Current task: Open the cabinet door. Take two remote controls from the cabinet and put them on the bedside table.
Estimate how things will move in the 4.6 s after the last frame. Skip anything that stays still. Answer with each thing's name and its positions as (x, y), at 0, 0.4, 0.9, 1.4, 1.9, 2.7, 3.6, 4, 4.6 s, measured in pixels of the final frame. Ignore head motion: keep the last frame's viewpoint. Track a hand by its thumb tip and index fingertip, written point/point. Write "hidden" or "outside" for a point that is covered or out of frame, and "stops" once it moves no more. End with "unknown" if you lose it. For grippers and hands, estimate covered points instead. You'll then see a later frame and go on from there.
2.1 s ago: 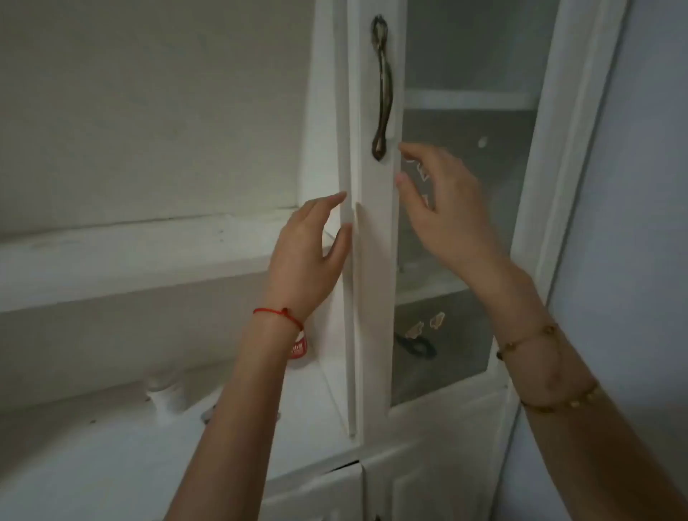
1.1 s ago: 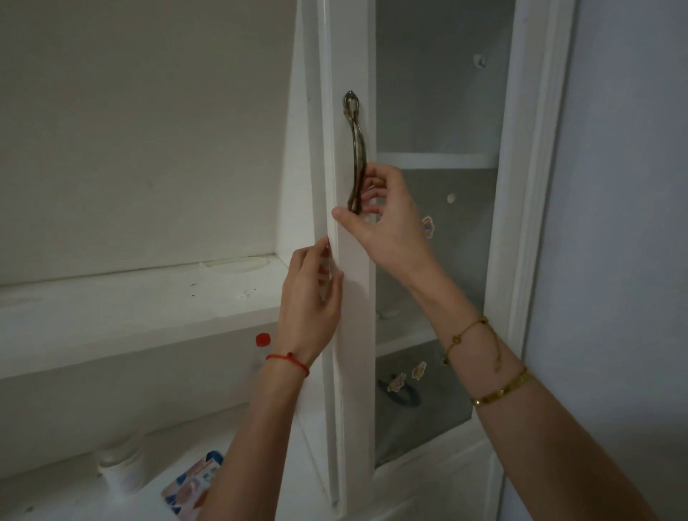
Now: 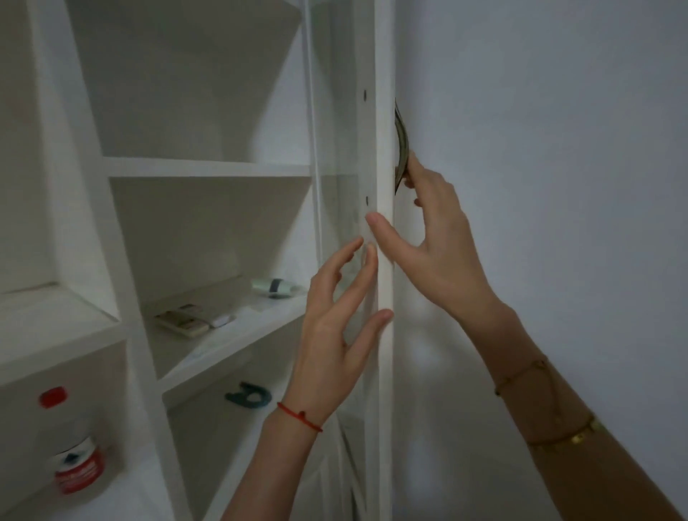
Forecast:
white cabinet door with glass panel: (353, 226) (382, 218) (391, 211) (384, 209) (357, 296) stops
cream TV remote with colored buttons: (181, 322) (181, 322) (181, 322) (181, 322) (181, 322) (181, 322) (181, 318) (192, 316) (226, 343)
white air-conditioner remote with screen: (208, 316) (208, 316) (208, 316) (208, 316) (208, 316) (208, 316) (204, 309) (211, 300) (254, 328)
left hand: (386, 308)/(369, 251) (455, 292)/(445, 235) (498, 275)/(486, 229) (498, 272)/(490, 224) (460, 277)/(443, 231) (228, 329)/(199, 302) (208, 314)/(193, 322) (209, 320)/(198, 318) (254, 354)/(243, 344)
right hand: (373, 209)/(403, 150) (460, 205)/(479, 157) (507, 199)/(518, 161) (512, 196)/(528, 158) (471, 214)/(473, 180) (243, 299)/(238, 286) (206, 317)/(221, 318) (212, 303)/(212, 300) (259, 339)/(257, 326)

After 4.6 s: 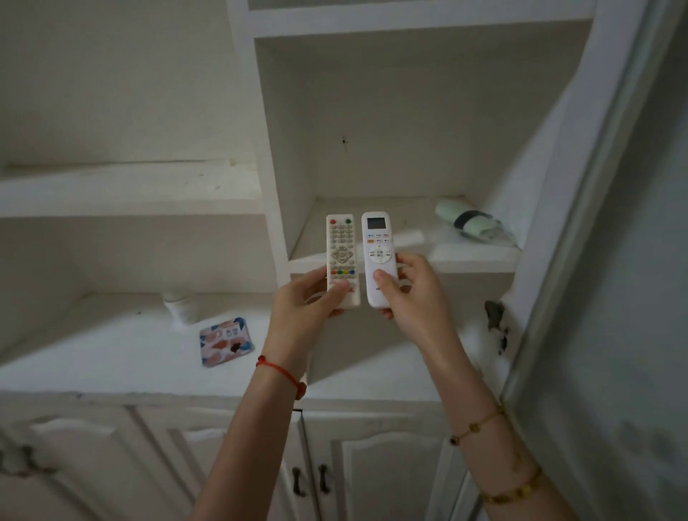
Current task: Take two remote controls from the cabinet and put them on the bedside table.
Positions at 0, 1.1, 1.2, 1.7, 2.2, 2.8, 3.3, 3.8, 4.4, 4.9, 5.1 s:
cream TV remote with colored buttons: (342, 259) (148, 473) (100, 517) outside hidden hidden hidden hidden hidden hidden hidden
white air-conditioner remote with screen: (380, 258) (211, 440) (174, 471) outside hidden hidden hidden hidden hidden hidden hidden
left hand: (346, 285)/(347, 268) (162, 518)/(154, 480) outside outside unknown
right hand: (375, 272)/(388, 258) (218, 458)/(233, 420) (179, 492)/(193, 451) outside unknown

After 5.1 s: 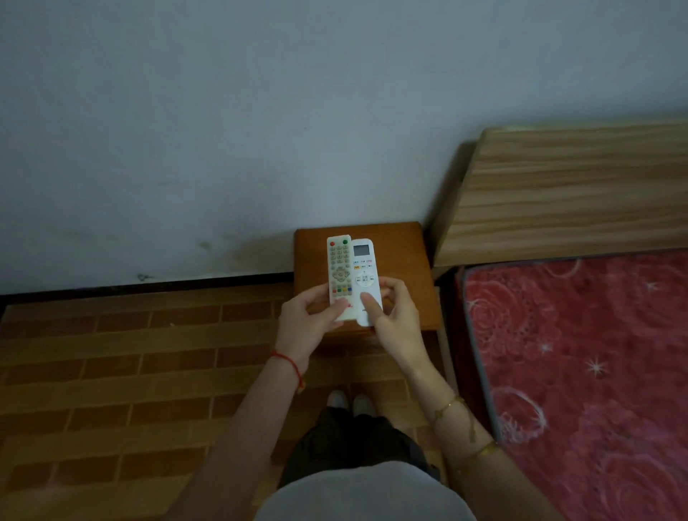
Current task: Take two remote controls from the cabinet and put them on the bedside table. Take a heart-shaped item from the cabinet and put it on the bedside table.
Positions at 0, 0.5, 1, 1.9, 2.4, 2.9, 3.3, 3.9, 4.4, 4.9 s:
cream TV remote with colored buttons: (341, 277) (324, 269) (327, 286) (327, 285) (326, 288) (326, 288) (326, 288) (326, 288) hidden hidden
white air-conditioner remote with screen: (365, 280) (342, 265) (340, 283) (340, 285) (338, 286) (338, 286) (338, 286) (338, 286) hidden hidden
left hand: (346, 304)/(337, 281) (328, 284)/(320, 276) (332, 297)/(325, 290) (329, 298)/(320, 288) (309, 285)/(303, 272) (273, 274)/(266, 252) (217, 313)/(204, 286) outside outside unknown
right hand: (364, 295)/(375, 279) (341, 272)/(348, 267) (340, 290)/(346, 284) (338, 294)/(346, 284) (339, 273)/(346, 258) (333, 257)/(339, 232) (295, 277)/(300, 246) outside outside outside

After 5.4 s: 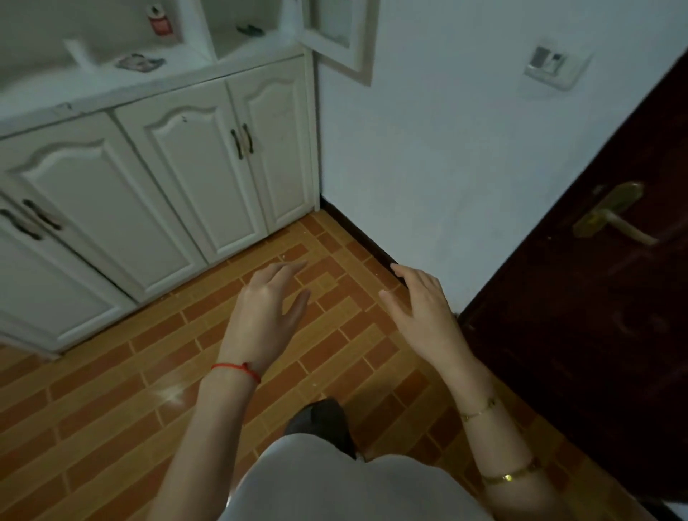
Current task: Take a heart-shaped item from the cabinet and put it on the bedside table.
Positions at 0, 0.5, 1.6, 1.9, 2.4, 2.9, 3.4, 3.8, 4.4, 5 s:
mint heart-shaped item in clear wrapper: hidden hidden outside outside outside outside outside outside outside (219, 10)
left hand: (308, 291)/(304, 262) (306, 165)/(301, 150) (275, 40)/(270, 29) (264, 19)/(259, 8) outside outside outside outside outside (224, 15)/(211, 13)
right hand: (383, 289)/(393, 260) (357, 166)/(363, 154) (300, 39)/(298, 32) (287, 17)/(285, 9) outside outside outside outside outside (238, 3)/outside

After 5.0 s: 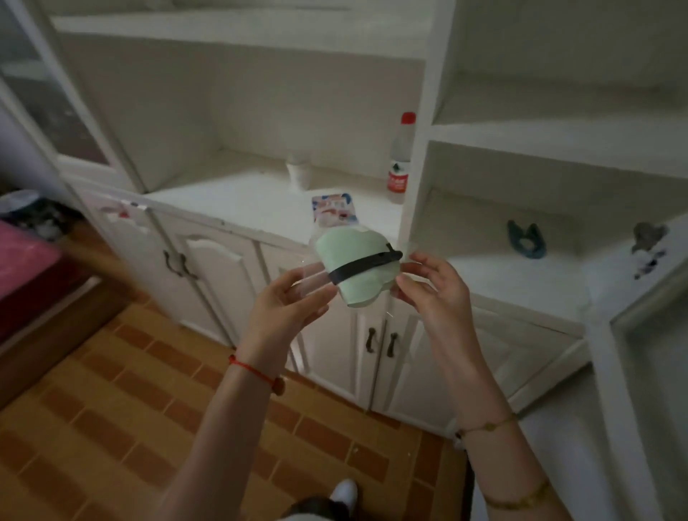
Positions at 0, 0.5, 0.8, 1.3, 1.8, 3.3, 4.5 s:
mint heart-shaped item in clear wrapper: (359, 264) (201, 344) (54, 394) outside outside hidden outside
left hand: (333, 291)/(327, 269) (175, 386)/(167, 361) (24, 442)/(9, 422) outside outside unknown
right hand: (399, 277)/(408, 254) (243, 340)/(239, 322) (105, 374)/(102, 357) outside outside unknown

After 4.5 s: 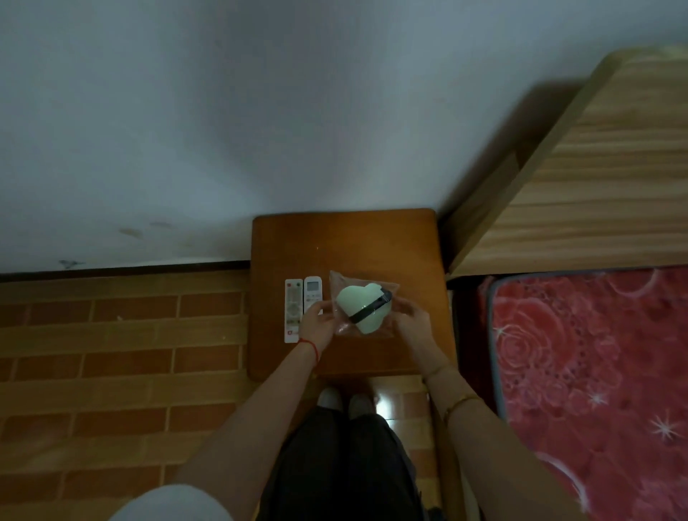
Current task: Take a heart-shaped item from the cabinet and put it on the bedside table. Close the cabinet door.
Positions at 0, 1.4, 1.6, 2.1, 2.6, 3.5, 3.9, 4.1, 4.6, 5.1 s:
left hand: (343, 318)/(336, 307) (204, 413)/(207, 345) (144, 505)/(144, 418) outside unknown
right hand: (388, 316)/(393, 302) (387, 385)/(397, 316) (367, 439)/(374, 355) outside outside unknown

